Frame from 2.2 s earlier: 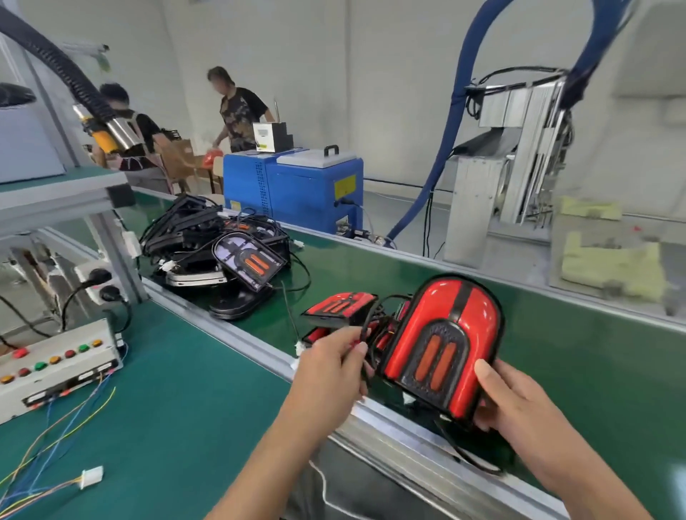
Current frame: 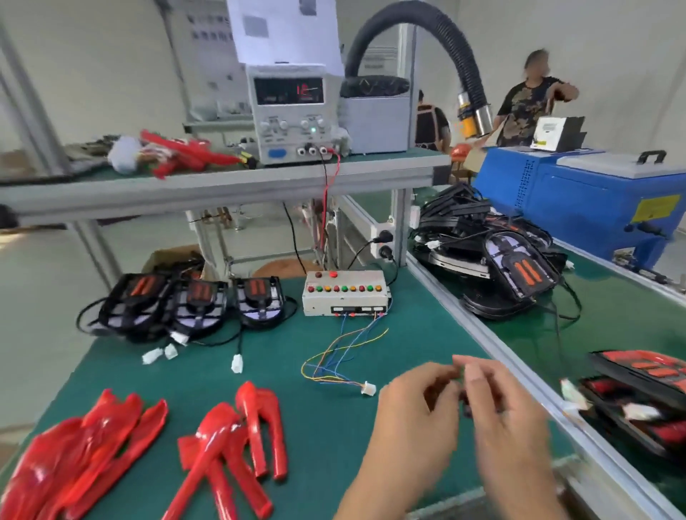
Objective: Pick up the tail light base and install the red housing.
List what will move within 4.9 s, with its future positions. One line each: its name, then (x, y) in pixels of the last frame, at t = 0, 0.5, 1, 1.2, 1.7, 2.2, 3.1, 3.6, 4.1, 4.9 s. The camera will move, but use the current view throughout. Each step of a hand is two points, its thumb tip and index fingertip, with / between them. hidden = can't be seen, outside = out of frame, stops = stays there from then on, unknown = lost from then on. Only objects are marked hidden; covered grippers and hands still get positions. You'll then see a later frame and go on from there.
black tail light base with cable: (137, 299) (137, 299) (137, 299) hidden hidden hidden (335, 395) (362, 430) (357, 431) (355, 424)
curved red housing: (251, 421) (251, 421) (251, 421) (251, 421) (251, 421) (251, 421) (251, 421) (251, 421) (255, 385) (378, 392)
left hand: (452, 388)/(475, 381) (223, 347)/(232, 353) unknown
right hand: (463, 359)/(453, 357) (335, 415)/(332, 441) unknown

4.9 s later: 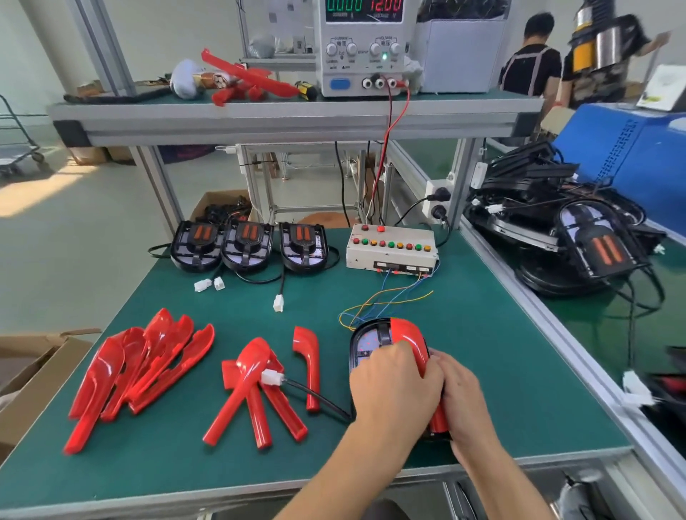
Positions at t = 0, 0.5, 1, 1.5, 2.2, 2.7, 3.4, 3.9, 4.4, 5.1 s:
black tail light base with cable: (392, 377) (392, 377) (394, 378) (387, 377) (388, 387) (388, 388) (373, 366) stops
curved red housing: (418, 352) (414, 346) (413, 349) (405, 350) (412, 367) (412, 368) (393, 339) (392, 341) (386, 339) (389, 343)
left hand: (431, 352)/(408, 367) (431, 384)/(413, 394) (421, 406)/(411, 411) (414, 362)/(398, 395) (401, 316)/(384, 329) (405, 324)/(383, 328) (376, 312)/(360, 306) (376, 314)/(361, 309) (368, 295)/(364, 315) (374, 306)/(364, 311)
right hand: (434, 363)/(414, 353) (435, 361)/(412, 356) (432, 350)/(417, 372) (412, 374)/(420, 341) (417, 385)/(420, 345) (421, 387)/(424, 345) (412, 370)/(401, 369) (413, 370)/(404, 383) (410, 368)/(400, 375) (411, 371)/(397, 368)

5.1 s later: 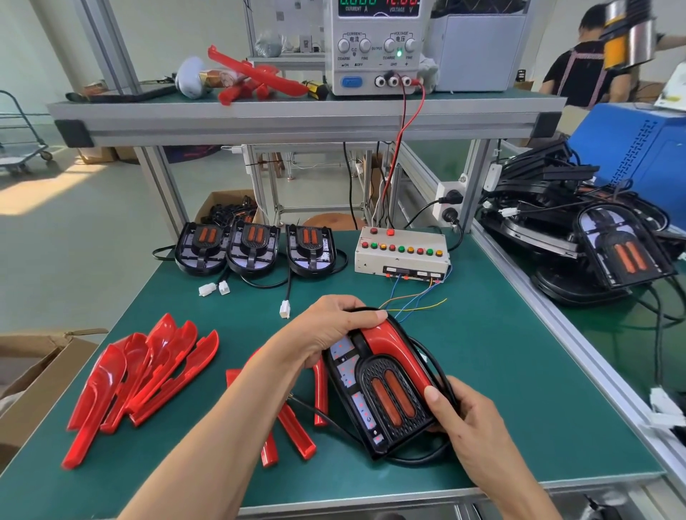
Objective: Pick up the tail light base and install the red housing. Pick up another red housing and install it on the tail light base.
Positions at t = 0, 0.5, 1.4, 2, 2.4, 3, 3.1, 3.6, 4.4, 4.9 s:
black tail light base with cable: (387, 385) (391, 389) (398, 392) (399, 393) (398, 391) (385, 377) (386, 376) (391, 377) (398, 387) (398, 386)
curved red housing: (399, 352) (407, 356) (418, 363) (416, 362) (415, 359) (399, 343) (400, 342) (403, 343) (405, 348) (408, 347)
curved red housing: (180, 376) (180, 376) (180, 376) (180, 376) (180, 376) (180, 376) (180, 376) (180, 376) (190, 360) (195, 340)
left hand: (386, 316)/(376, 321) (397, 318)/(383, 324) (402, 330)/(394, 328) (400, 322)/(393, 328) (391, 316)/(389, 327) (369, 311)/(369, 319) (369, 310)/(371, 319) (376, 323)/(376, 320) (200, 360)/(190, 354) (192, 337)/(189, 347)
right hand: (426, 387)/(411, 383) (421, 357)/(409, 369) (401, 331)/(397, 351) (407, 333)/(396, 352) (412, 330)/(399, 349) (427, 393)/(409, 381) (429, 393)/(411, 379) (427, 396)/(414, 384) (431, 373)/(430, 365) (432, 382)/(426, 390)

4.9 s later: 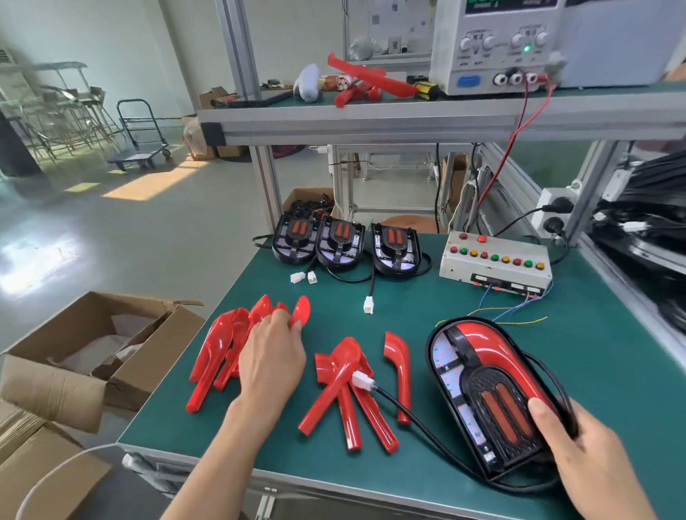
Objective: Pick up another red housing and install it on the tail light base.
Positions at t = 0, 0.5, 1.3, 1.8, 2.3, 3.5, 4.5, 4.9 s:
black tail light base with cable: (493, 401) (498, 394) (508, 387) (509, 388) (507, 387) (484, 347) (502, 359) (497, 360)
curved red housing: (507, 361) (515, 356) (533, 355) (532, 358) (531, 355) (503, 321) (523, 332) (516, 332)
curved red housing: (297, 322) (448, 368) (492, 370) (490, 371) (489, 370) (460, 354) (474, 360) (464, 360)
left hand: (292, 319)/(288, 327) (445, 340)/(435, 346) (482, 349)/(456, 372) (481, 356)/(458, 378) (486, 352)/(465, 371) (453, 323)/(460, 325) (476, 338)/(477, 336) (443, 314)/(467, 324)
right hand: (535, 404)/(525, 412) (542, 400)/(529, 418) (555, 395)/(536, 411) (558, 397)/(537, 410) (558, 396)/(539, 417) (503, 409)/(496, 412) (497, 406)/(481, 407) (492, 411)/(482, 406)

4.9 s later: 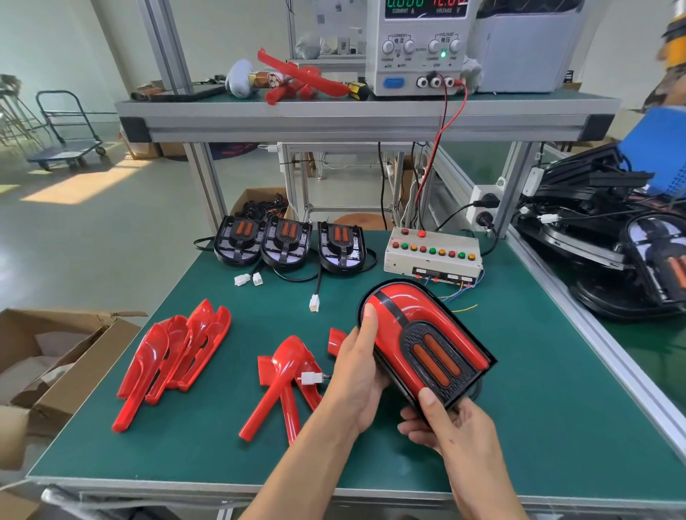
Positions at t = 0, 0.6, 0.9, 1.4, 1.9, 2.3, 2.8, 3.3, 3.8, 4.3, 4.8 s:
black tail light base with cable: (427, 346) (427, 346) (422, 348) (422, 348) (416, 352) (418, 361) (429, 369) (433, 369) (434, 368) (441, 365) (462, 368)
curved red housing: (443, 318) (444, 319) (439, 321) (439, 320) (434, 325) (438, 338) (455, 356) (460, 359) (462, 361) (469, 362) (490, 381)
curved red housing: (392, 348) (393, 351) (389, 352) (389, 353) (381, 357) (386, 360) (400, 367) (403, 366) (404, 364) (412, 355) (444, 337)
left hand: (376, 307)/(401, 315) (377, 308)/(401, 320) (384, 311)/(395, 318) (394, 315)/(395, 317) (367, 304)/(381, 315) (383, 313)/(389, 313) (403, 317)/(406, 315) (408, 332)/(410, 325) (414, 340)/(415, 328) (419, 360)/(421, 339) (338, 429)/(338, 413)
right hand: (421, 394)/(416, 392) (413, 389)/(415, 394) (416, 398)/(413, 393) (414, 395)/(413, 392) (426, 388)/(447, 447) (442, 303)/(438, 309) (393, 309)/(398, 311) (407, 310)/(409, 307) (415, 303)/(416, 301) (430, 301)/(432, 302) (487, 307)/(486, 329)

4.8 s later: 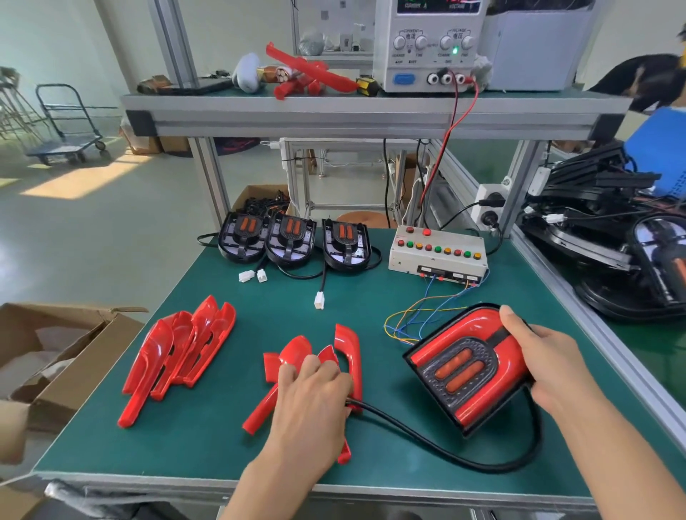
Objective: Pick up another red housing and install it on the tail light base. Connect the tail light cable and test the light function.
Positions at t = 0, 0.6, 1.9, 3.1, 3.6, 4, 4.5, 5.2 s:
black tail light base with cable: (469, 367) (534, 370) (491, 348) (502, 346) stops
curved red housing: (498, 381) (560, 391) (496, 360) (519, 351) stops
curved red housing: (451, 336) (533, 329) (487, 329) (498, 327) stops
white test connector with colored wires: hidden (483, 361) (483, 361) (429, 351) (426, 343) (426, 341) stops
left hand: (345, 426)/(345, 411) (428, 394)/(428, 390) (410, 368)/(410, 359) (426, 350)/(429, 342) (421, 339)/(427, 339) (419, 334)/(427, 336) (421, 328)/(430, 330) (424, 340)/(427, 333)
right hand: (496, 306)/(494, 329) (561, 330)/(508, 339) (516, 328)/(527, 322) (437, 382)/(445, 388) (439, 381)/(446, 375) (445, 363)/(448, 363) (442, 360)/(449, 354) (442, 354)/(448, 355)

